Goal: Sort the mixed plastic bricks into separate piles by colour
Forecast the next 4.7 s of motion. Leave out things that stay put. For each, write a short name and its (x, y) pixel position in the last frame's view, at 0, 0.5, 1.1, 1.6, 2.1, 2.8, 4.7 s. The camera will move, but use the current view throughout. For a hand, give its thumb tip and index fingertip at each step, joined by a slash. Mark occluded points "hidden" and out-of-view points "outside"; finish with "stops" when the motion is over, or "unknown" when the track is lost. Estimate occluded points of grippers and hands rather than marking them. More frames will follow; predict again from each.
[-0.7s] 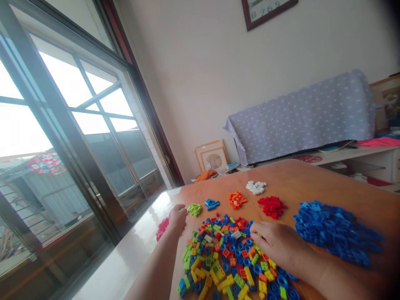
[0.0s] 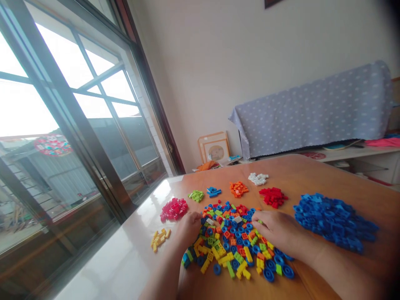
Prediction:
left hand: (199, 222)/(203, 219) (203, 222)/(205, 219) (215, 214)/(217, 210) (260, 220)/(262, 220) (279, 223)/(288, 223) (299, 229)/(298, 229) unknown
right hand: (256, 221)/(258, 228) (254, 224)/(256, 231) (254, 222)/(255, 226) (284, 183)/(280, 190) (291, 180)/(288, 187) (290, 181)/(287, 188) (256, 216)/(250, 211)

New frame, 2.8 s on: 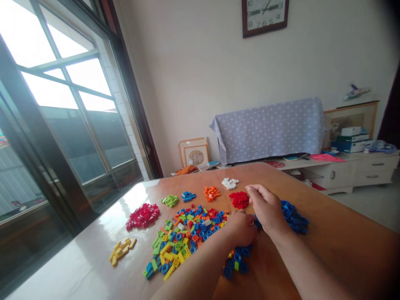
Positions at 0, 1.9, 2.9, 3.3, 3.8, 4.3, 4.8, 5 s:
small white brick: (181, 226) hidden (220, 191) (226, 183) (222, 182) hidden hidden hidden
right hand: (249, 187)/(247, 193) (222, 219)/(217, 215) (223, 194)/(225, 196) (227, 183)/(230, 180) (222, 185)/(224, 185) (219, 211)/(220, 216) (230, 218)/(228, 220) (230, 222)/(231, 228)

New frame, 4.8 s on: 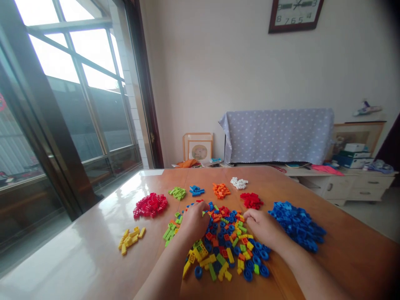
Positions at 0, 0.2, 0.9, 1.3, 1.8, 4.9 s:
left hand: (205, 215)/(209, 211) (207, 224)/(212, 216) (205, 224)/(212, 219) (217, 221)/(222, 215) (212, 216)/(215, 217) (197, 202)/(199, 209)
right hand: (248, 218)/(244, 220) (247, 223)/(247, 228) (244, 230)/(245, 233) (237, 225)/(237, 227) (233, 225)/(230, 226) (241, 214)/(238, 220)

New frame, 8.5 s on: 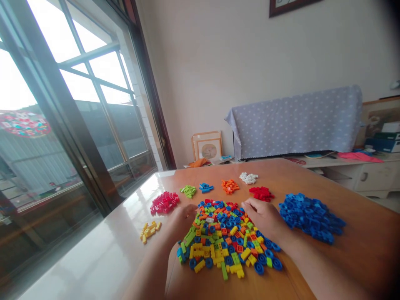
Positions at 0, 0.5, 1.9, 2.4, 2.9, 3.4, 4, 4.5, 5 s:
lime green brick: hidden hidden hidden hidden hidden (188, 205) (189, 199) (194, 190) hidden
left hand: (197, 211)/(199, 208) (187, 220)/(191, 218) (184, 238)/(185, 235) (185, 237)/(188, 234) (185, 219)/(190, 214) (186, 210)/(186, 208) (188, 206)/(188, 205) (194, 195)/(194, 190) (208, 189)/(206, 185)
right hand: (244, 205)/(251, 217) (227, 243)/(228, 242) (232, 228)/(234, 235) (232, 229)/(232, 234) (232, 229)/(233, 235) (231, 229)/(231, 235) (237, 220)/(237, 227) (239, 216)/(239, 224) (238, 215)/(237, 222)

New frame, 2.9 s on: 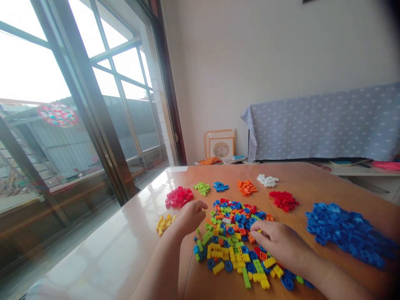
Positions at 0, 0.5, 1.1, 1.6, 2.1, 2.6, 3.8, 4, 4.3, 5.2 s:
lime green brick: hidden (206, 202) (205, 195) (209, 187) hidden hidden hidden hidden hidden hidden
left hand: (203, 215)/(207, 211) (204, 206)/(204, 204) (204, 203)/(204, 201) (209, 192)/(209, 187) (224, 187)/(221, 183) (225, 186)/(223, 184) (230, 188)/(228, 179) (228, 181)/(224, 174) (214, 179)/(213, 178) (209, 201)/(210, 199)
right hand: (256, 232)/(256, 240) (255, 233)/(254, 239) (262, 224)/(260, 231) (264, 220)/(263, 229) (262, 219)/(260, 225) stops

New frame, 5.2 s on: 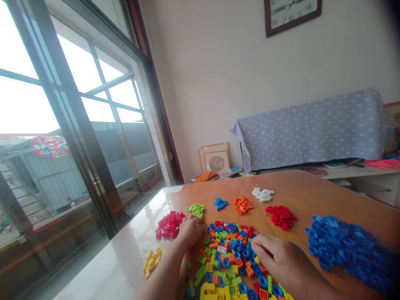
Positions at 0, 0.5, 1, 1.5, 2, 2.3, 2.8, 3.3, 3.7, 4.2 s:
blue round brick: hidden hidden hidden hidden hidden hidden hidden (247, 244) (294, 220) hidden
right hand: (257, 245)/(258, 256) (256, 245)/(255, 254) (260, 242)/(260, 252) (259, 246)/(264, 257) (277, 242)/(276, 248) (271, 248)/(264, 244) (267, 251)/(264, 253) (252, 256)/(246, 247) (300, 222)/(292, 218) (349, 220)/(347, 218)

